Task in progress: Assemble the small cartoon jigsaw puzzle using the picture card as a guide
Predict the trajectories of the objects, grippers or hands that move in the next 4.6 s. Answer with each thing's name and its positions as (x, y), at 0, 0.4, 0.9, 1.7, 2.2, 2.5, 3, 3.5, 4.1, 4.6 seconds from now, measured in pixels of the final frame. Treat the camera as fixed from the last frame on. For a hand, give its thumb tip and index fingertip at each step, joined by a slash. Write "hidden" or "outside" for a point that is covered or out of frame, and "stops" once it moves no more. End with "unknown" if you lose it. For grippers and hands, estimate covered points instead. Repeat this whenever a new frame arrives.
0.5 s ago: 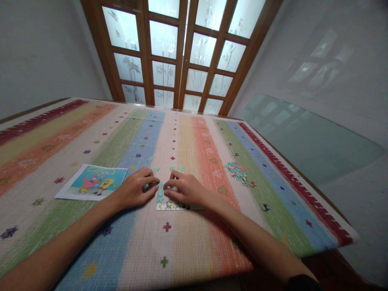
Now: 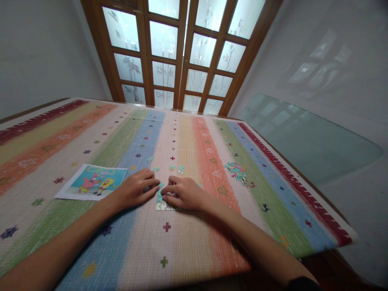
left hand: (158, 186)/(160, 188) (158, 187)/(160, 189) (159, 187)/(161, 187) (161, 186)/(161, 189) (161, 186)/(161, 187) (157, 183)/(161, 185) (160, 200)/(161, 195) stops
right hand: (163, 198)/(161, 195) (165, 198)/(161, 196) (165, 197)/(162, 196) (198, 177)/(194, 177) (202, 187)/(202, 188) (202, 185)/(200, 185) (203, 187)/(201, 189) (200, 203)/(199, 187) (201, 205)/(200, 187) (201, 202)/(201, 191)

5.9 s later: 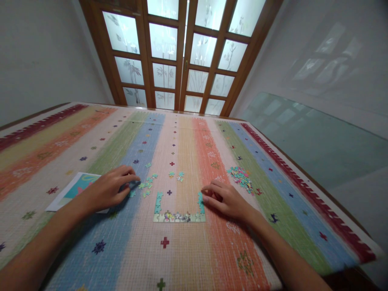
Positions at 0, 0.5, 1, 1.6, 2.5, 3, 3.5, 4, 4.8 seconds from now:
teal puzzle piece: (133, 194) (131, 195) (137, 199) (171, 209) (197, 189) (200, 190) stops
left hand: (129, 187)/(140, 184) (130, 196)/(131, 194) (136, 200)/(132, 201) (171, 211)/(171, 209) (169, 209)/(172, 212) (166, 207)/(170, 208) (168, 210)/(173, 211) (167, 208)/(171, 209) (148, 181)/(149, 171)
right hand: (205, 197)/(204, 196) (210, 189)/(210, 196) (210, 189)/(210, 196) (185, 214)/(182, 215) (197, 189)/(199, 191) stops

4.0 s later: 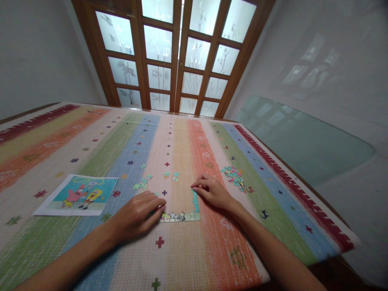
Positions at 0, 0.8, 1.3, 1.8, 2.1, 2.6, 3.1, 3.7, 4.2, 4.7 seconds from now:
teal puzzle piece: (142, 166) (142, 166) (143, 167) (138, 171) (138, 174) (139, 174) (139, 176) (157, 185) (155, 187) (155, 190)
left hand: (162, 208)/(166, 209) (142, 181)/(143, 172) (144, 177)/(145, 171) (140, 175)/(139, 173) (138, 174)/(136, 176) (139, 176)/(138, 177) (139, 176)/(137, 177) (156, 189)/(159, 187) (156, 186)/(156, 189) (158, 189)/(158, 191)

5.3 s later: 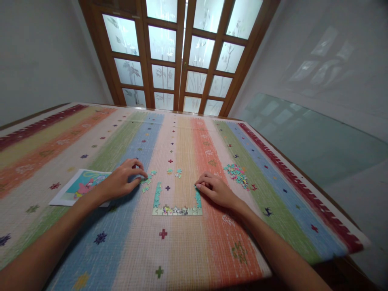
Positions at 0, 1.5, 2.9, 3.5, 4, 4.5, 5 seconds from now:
light green puzzle piece: (170, 171) (170, 171) (169, 176) (161, 184) (162, 184) (178, 175) (179, 176)
left hand: (141, 178)/(146, 180) (142, 187)/(146, 182) (157, 189)/(160, 186) (156, 189)/(159, 186) (156, 189)/(161, 188) stops
right hand: (197, 186)/(197, 190) (196, 183)/(196, 188) (170, 178)/(169, 177) (166, 185)/(163, 186) (165, 183)/(163, 185) (181, 173)/(178, 174) (183, 178)/(182, 177)

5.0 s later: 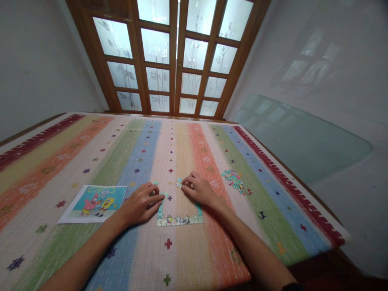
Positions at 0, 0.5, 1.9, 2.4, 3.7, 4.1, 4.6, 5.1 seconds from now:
light green puzzle piece: hidden hidden (144, 196) (168, 197) (180, 193) (184, 190) (183, 192) (182, 194)
left hand: (159, 200)/(165, 200) (146, 186)/(151, 184) (141, 195)/(140, 196) (164, 197)/(165, 199) (147, 202)/(147, 201) (143, 201)/(148, 201) (153, 189)/(153, 183) (146, 201)/(150, 189)
right hand: (183, 187)/(183, 185) (186, 188)/(182, 187) (191, 186)/(185, 186) (169, 205)/(167, 197) (183, 196)/(184, 196) (187, 193)/(186, 191) (186, 194)/(186, 193) (185, 196)/(184, 194)

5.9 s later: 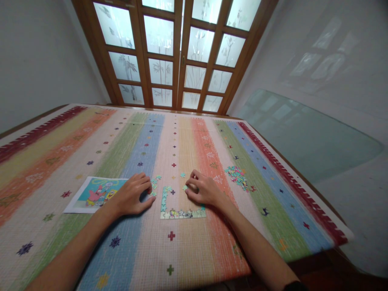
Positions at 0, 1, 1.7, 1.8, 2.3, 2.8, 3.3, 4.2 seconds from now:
light green puzzle piece: (186, 188) (177, 190) (171, 195) (171, 195) (173, 191) (173, 189) (186, 186) (174, 190)
teal puzzle piece: (152, 193) (161, 192) (168, 192) (168, 192) (166, 187) (168, 190) hidden hidden
left hand: (155, 196)/(148, 197) (160, 194)/(160, 196) (168, 193)/(166, 194) (168, 193)/(166, 194) (164, 188)/(166, 188) (165, 193)/(170, 194) (167, 197)/(175, 195) (167, 198)/(175, 196)
right hand: (188, 190)/(188, 188) (177, 195)/(174, 190) (173, 198)/(169, 195) (173, 197)/(169, 194) (176, 193)/(172, 190) (176, 191)/(173, 190) (187, 189)/(183, 188) (177, 191)/(175, 190)

